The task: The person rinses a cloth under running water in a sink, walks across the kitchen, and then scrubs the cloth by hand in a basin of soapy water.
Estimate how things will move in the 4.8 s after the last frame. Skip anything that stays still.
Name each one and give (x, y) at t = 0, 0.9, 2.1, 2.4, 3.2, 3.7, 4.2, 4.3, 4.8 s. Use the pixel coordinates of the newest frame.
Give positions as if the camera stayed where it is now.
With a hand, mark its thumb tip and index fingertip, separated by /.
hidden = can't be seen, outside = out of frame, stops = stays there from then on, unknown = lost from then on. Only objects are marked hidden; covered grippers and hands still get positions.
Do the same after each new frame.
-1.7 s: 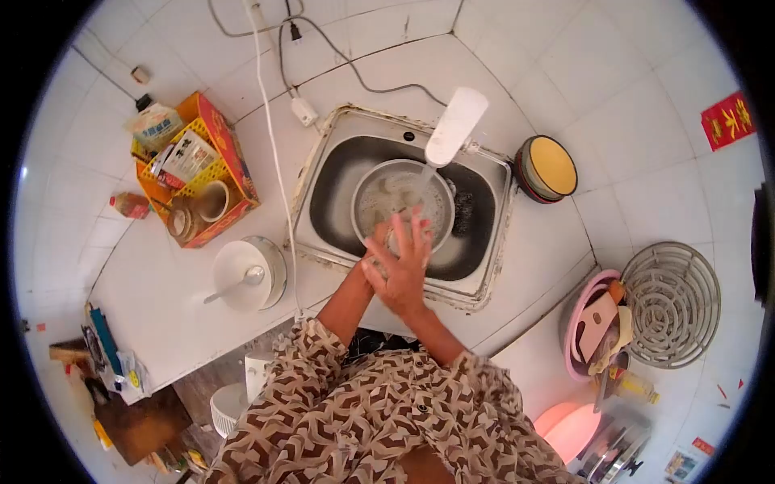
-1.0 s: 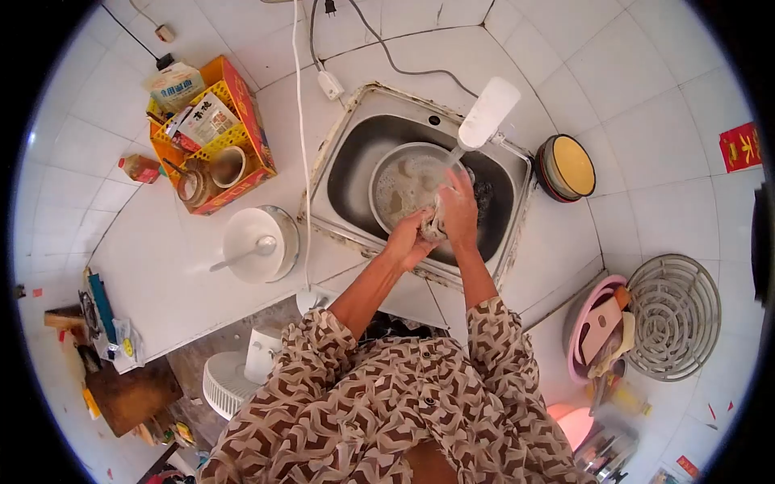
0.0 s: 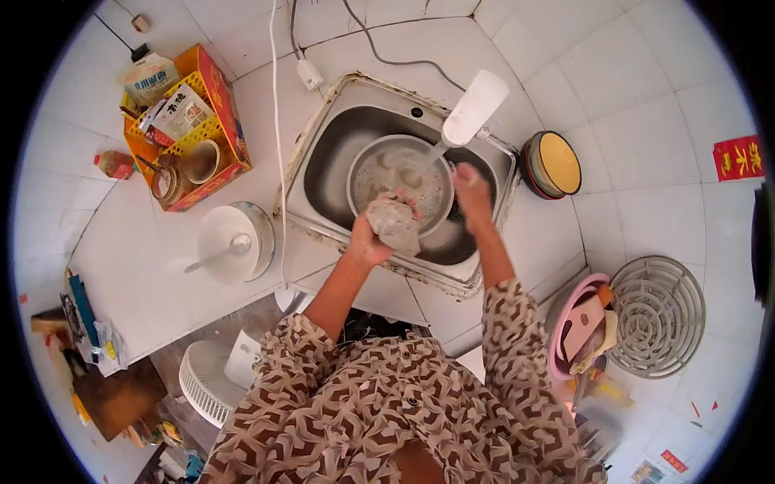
gray-beige dishcloth: (394, 225) (346, 223) (398, 220) (411, 213) (400, 216) (408, 226) (417, 228) (418, 229) (414, 220)
small faucet handle: (483, 133) (498, 126) (481, 134) stops
left hand: (381, 198)/(400, 193) (334, 198)/(353, 190) (378, 197)/(391, 196) (405, 217)/(417, 214) (399, 208)/(409, 202) (398, 211)/(413, 214) (391, 188)/(417, 206) (394, 182)/(421, 202) (373, 206)/(388, 206)
right hand: (452, 176)/(459, 167) (497, 128)/(496, 117) (417, 245)/(422, 227) (404, 215)/(415, 200) (394, 211)/(399, 200) (420, 198)/(426, 188) (467, 211)/(439, 202) (440, 222)/(424, 217) (449, 211)/(460, 201)

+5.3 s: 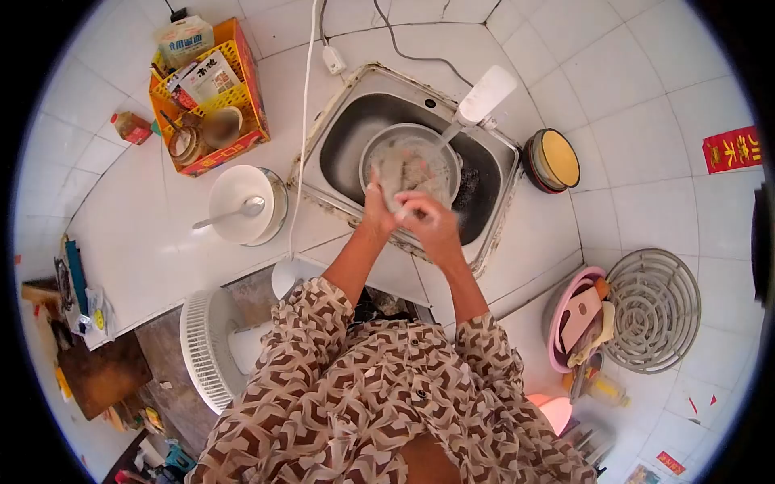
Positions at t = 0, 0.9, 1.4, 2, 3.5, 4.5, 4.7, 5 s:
gray-beige dishcloth: (406, 179) (429, 178) (420, 176) (405, 201) (430, 211) (423, 181) (417, 185) (396, 193)
left hand: (380, 161)/(408, 153) (372, 149)/(408, 146) (401, 163)/(429, 160) (409, 169)/(423, 172) (424, 194)/(431, 193) (401, 157)/(416, 157) (391, 162)/(399, 162) (400, 180)/(414, 177)
right hand: (405, 214)/(406, 213) (477, 173)/(471, 172) (455, 162)/(441, 158) (402, 206)/(403, 190) (441, 175)/(444, 171) (444, 179)/(431, 178) (440, 181)/(440, 172) (392, 191)/(397, 180)

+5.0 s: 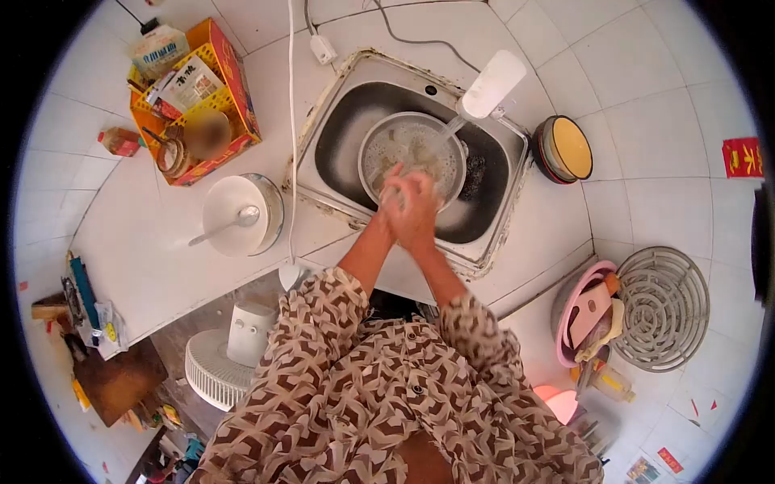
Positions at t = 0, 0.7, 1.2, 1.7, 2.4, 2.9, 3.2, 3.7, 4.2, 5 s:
gray-beige dishcloth: (397, 194) (426, 200) (398, 192) (392, 182) (426, 180) (396, 181) (398, 175) (420, 173) (410, 159) (410, 170)
left hand: (402, 177)/(417, 173) (422, 181)/(430, 179) (404, 174)/(415, 172) (407, 168)/(418, 164) (411, 168)/(431, 159) (383, 169)/(401, 161) (390, 170)/(406, 157) (392, 165)/(400, 163) (409, 166)/(410, 145) (399, 145)/(399, 148)
right hand: (392, 196)/(396, 183) (440, 179)/(438, 172) (404, 189)/(402, 180) (406, 173)/(404, 165) (467, 152)/(465, 149) (503, 123)/(506, 103) (491, 140)/(492, 118) (440, 165)/(444, 168) (417, 170)/(424, 147) (408, 169)/(419, 157)

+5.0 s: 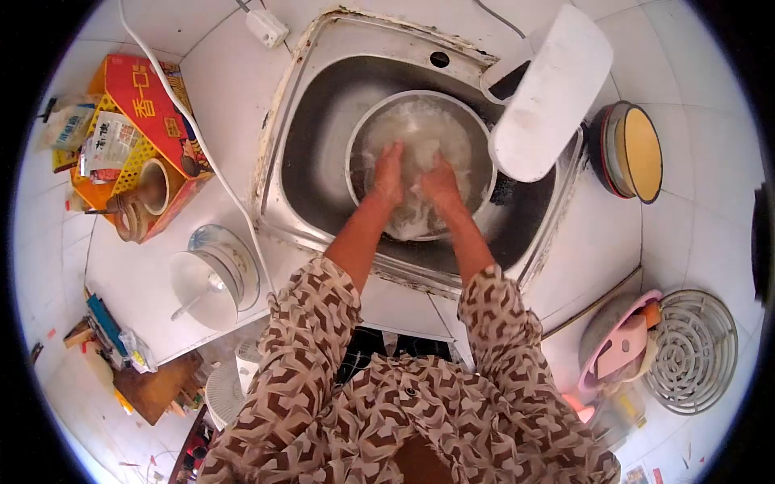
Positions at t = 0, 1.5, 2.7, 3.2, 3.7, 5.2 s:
gray-beige dishcloth: (415, 172) (419, 174) (415, 163) (411, 169) (419, 148) (438, 184)
left hand: (396, 140)/(399, 139) (404, 160)/(389, 145) (394, 159)/(394, 146) (395, 148)/(400, 149) (406, 154)/(424, 151) (405, 155)/(411, 153)
right hand: (410, 174)/(427, 150) (437, 177)/(443, 164) (440, 149)/(450, 133) (425, 165)/(430, 148) (414, 153)/(420, 141) (475, 187)/(467, 176)

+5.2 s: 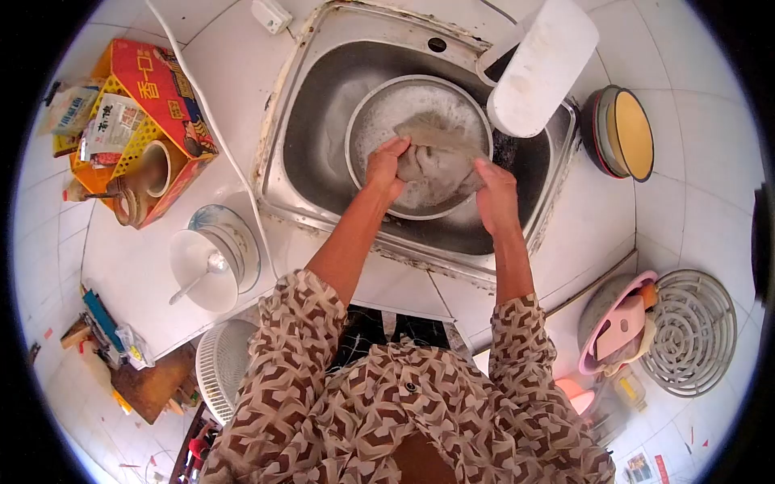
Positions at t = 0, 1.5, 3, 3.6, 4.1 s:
gray-beige dishcloth: (437, 162) (400, 155) (375, 175) (406, 157) (411, 138)
left hand: (405, 135)/(410, 134) (411, 132)/(430, 134) (412, 149)/(427, 143) (401, 131)/(422, 132) (412, 139)/(428, 143)
right hand: (474, 163)/(465, 154) (400, 153)/(398, 142) (384, 180)/(389, 166) (396, 176)/(397, 146) (406, 138)/(407, 128)

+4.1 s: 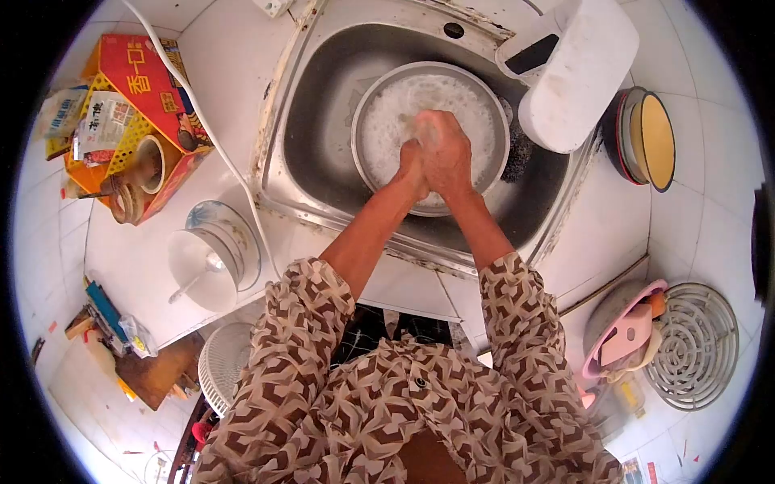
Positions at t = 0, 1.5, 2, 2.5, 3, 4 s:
gray-beige dishcloth: (423, 131) (424, 136) (434, 153) (431, 140) (397, 154) (421, 141)
left hand: (424, 130)/(440, 136) (427, 131)/(442, 129) (423, 130)/(438, 133) (417, 157)/(411, 131) (423, 127)/(444, 128) (434, 131)/(454, 137)
right hand: (418, 131)/(419, 120) (413, 135)/(423, 124) (433, 117)/(443, 111) (450, 150)/(452, 132) (403, 154)/(407, 136) (422, 126)/(423, 112)

